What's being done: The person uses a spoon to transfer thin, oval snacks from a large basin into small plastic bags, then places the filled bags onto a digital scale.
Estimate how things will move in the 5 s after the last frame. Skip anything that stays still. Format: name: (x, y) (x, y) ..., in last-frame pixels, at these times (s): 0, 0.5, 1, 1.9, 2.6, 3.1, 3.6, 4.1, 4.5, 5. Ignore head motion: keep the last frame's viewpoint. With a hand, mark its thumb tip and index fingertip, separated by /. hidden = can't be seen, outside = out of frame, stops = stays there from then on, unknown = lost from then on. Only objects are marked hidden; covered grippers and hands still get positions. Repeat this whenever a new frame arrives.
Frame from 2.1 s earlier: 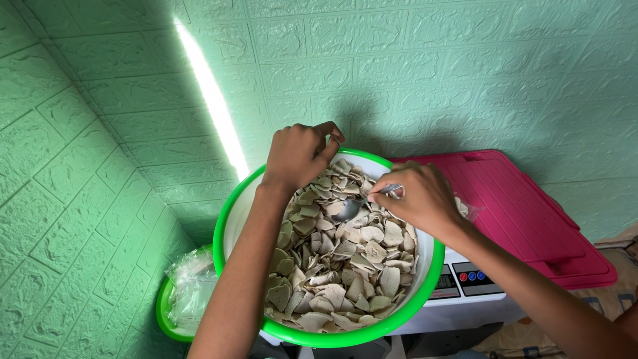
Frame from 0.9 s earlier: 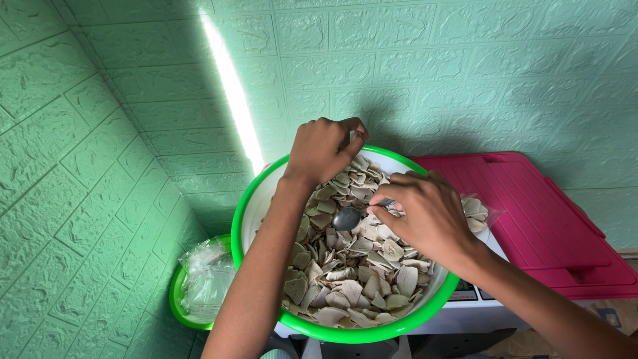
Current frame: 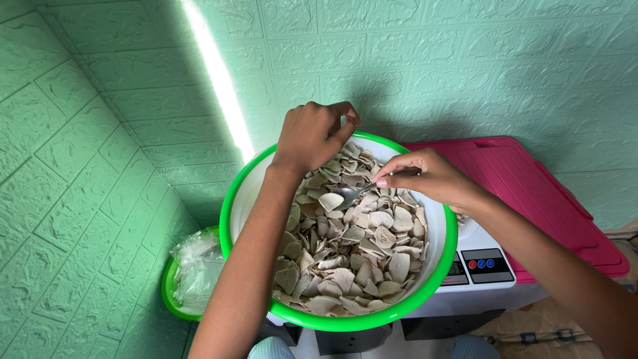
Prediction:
metal spoon: (357, 192) (375, 193) (362, 198) (370, 201) (361, 213) (357, 214) (365, 223) (368, 215) (462, 170) (506, 178)
left hand: (347, 123)/(351, 122) (347, 125)/(351, 125) (350, 125)/(352, 125) (349, 125)/(353, 124) (350, 124)/(355, 125) (351, 125)/(354, 127) (351, 126)/(354, 129) (352, 126)/(355, 130) (361, 128)/(369, 133) (372, 140)/(378, 143)
right hand: (376, 183)/(372, 177) (392, 187)/(388, 185) (379, 192)/(372, 190) (389, 190)/(383, 188) (379, 200)/(372, 196) (370, 201)/(363, 200) (374, 204)/(366, 205) (380, 200)/(374, 201) (490, 159)/(473, 159) (530, 169)/(523, 169)

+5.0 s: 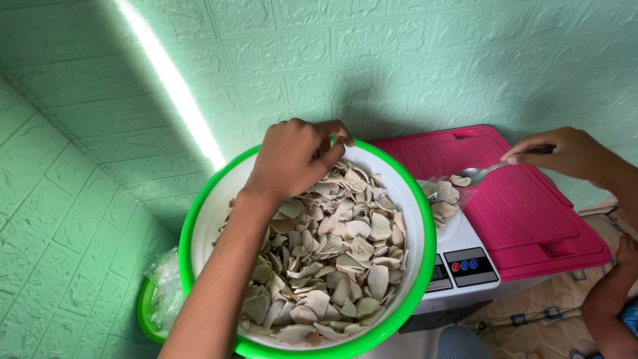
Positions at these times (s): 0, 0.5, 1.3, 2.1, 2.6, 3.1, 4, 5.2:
metal spoon: (485, 171) (482, 153) (446, 158) (444, 159) (437, 161) (472, 162) (473, 176) (470, 176)
right hand: (508, 160)/(501, 159) (506, 153)/(502, 147) (457, 184)/(458, 160) (454, 185)/(456, 162) (446, 187)/(449, 165) (492, 166)/(489, 158) (494, 178)/(486, 172) (492, 183)/(486, 174)

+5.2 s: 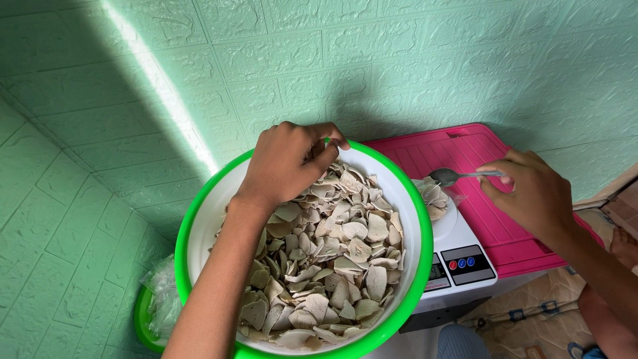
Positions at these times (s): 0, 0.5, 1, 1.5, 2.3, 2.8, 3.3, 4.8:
metal spoon: (464, 176) (474, 154) (464, 152) (473, 145) (450, 169) (449, 99) (388, 58) (330, 130)
small plastic bag filled with snacks: (433, 198) (433, 198) (433, 198) (433, 198) (429, 199) (452, 138) (387, 104) hidden
left hand: (330, 147)/(342, 149) (331, 149)/(342, 151) (331, 149)/(342, 152) (331, 149)/(342, 153) (330, 150)/(335, 153) (329, 148)/(331, 152) (319, 144)/(322, 146) (297, 117)/(302, 119)
right hand: (486, 181)/(479, 173) (498, 165)/(497, 157) (499, 162)/(487, 159) (485, 171)/(475, 170) (432, 195)/(431, 184) (468, 124)/(465, 113) (399, 81)/(392, 76) (327, 145)/(321, 143)

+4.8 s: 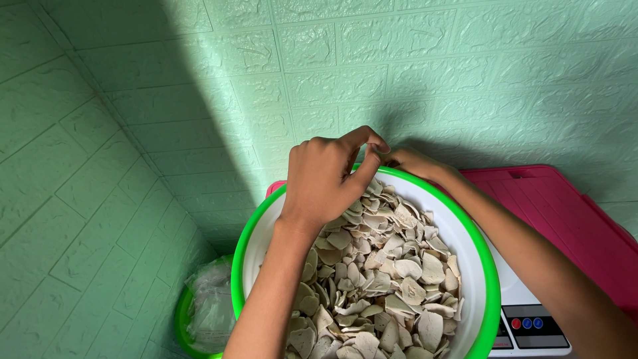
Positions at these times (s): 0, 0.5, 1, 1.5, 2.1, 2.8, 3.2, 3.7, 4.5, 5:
metal spoon: (384, 158) (347, 123) (300, 157) (312, 150) (321, 162) (321, 161) (352, 181) (375, 178) (364, 194) (363, 187)
small clear plastic bag: hidden hidden hidden hidden (193, 297) (203, 171) (316, 126) (333, 130) (354, 198) (354, 193)
left hand: (373, 151)/(375, 152) (322, 122)/(340, 122) (173, 202)/(191, 199) (222, 313)/(207, 307) (201, 302)/(199, 298) (208, 172)/(173, 158) (306, 113)/(282, 99) (331, 138)/(309, 121) (356, 165)/(341, 119) (313, 140)/(336, 160)
right hand: (380, 172)/(373, 169) (359, 133)/(355, 140) (319, 162)/(312, 162) (327, 155)/(322, 161) (333, 166)/(330, 172) (341, 169)/(334, 166) (374, 190)/(366, 190) (393, 191)/(385, 187) (375, 203)/(367, 189) (377, 201)/(390, 204)

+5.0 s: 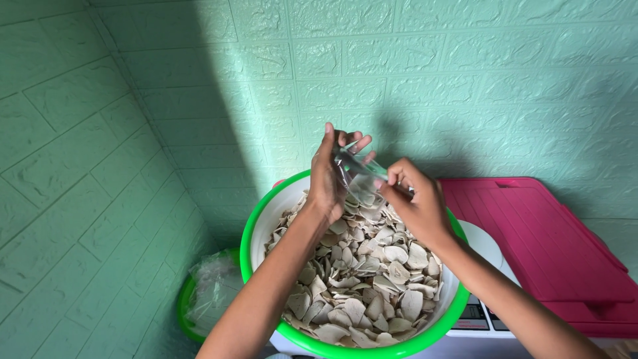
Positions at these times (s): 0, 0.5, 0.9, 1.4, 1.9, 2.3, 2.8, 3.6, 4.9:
metal spoon: (367, 171) (361, 172) (370, 172) (380, 190) (398, 192) (389, 176) (373, 177) (374, 185) (377, 183)
small clear plastic bag: (359, 174) (355, 177) (346, 171) (310, 157) (312, 160) (313, 161) (313, 160) (318, 158) (317, 163)
left hand: (327, 123)/(345, 144) (319, 128)/(342, 147) (304, 130)/(326, 145) (263, 132)/(281, 141) (266, 132)/(283, 143) (269, 134)/(287, 144) (271, 134)/(288, 144) (278, 132)/(294, 142) (280, 139)/(294, 144)
right hand: (379, 183)/(391, 186) (383, 185)/(391, 191) (397, 187)/(398, 181) (404, 207)/(391, 196) (417, 168)/(410, 170) (408, 153)/(396, 162) (385, 154)/(376, 165) (388, 163)/(378, 175) (391, 160)/(383, 168)

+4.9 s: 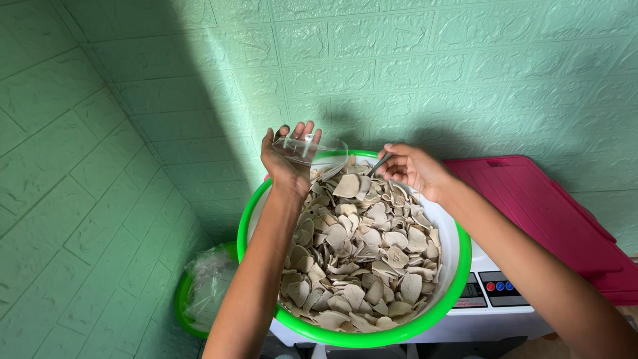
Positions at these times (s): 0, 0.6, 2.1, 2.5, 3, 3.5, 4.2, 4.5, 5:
metal spoon: (373, 171) (361, 141) (390, 144) (373, 190) (358, 210) (356, 208) (369, 189) (391, 133) (360, 127)
left hand: (270, 128)/(285, 133) (269, 132)/(286, 136) (269, 140)/(286, 139) (272, 137)/(289, 138) (274, 135)/(290, 136) (275, 133)/(291, 134) (289, 135)/(303, 135) (297, 136)/(312, 133) (288, 134)/(307, 136)
right hand: (387, 146)/(378, 155) (388, 117)/(377, 127) (431, 103)/(403, 133) (374, 139)/(373, 173) (350, 174)/(355, 205) (350, 174)/(353, 201) (367, 152)/(368, 180) (396, 87)/(392, 123) (356, 93)/(360, 116)

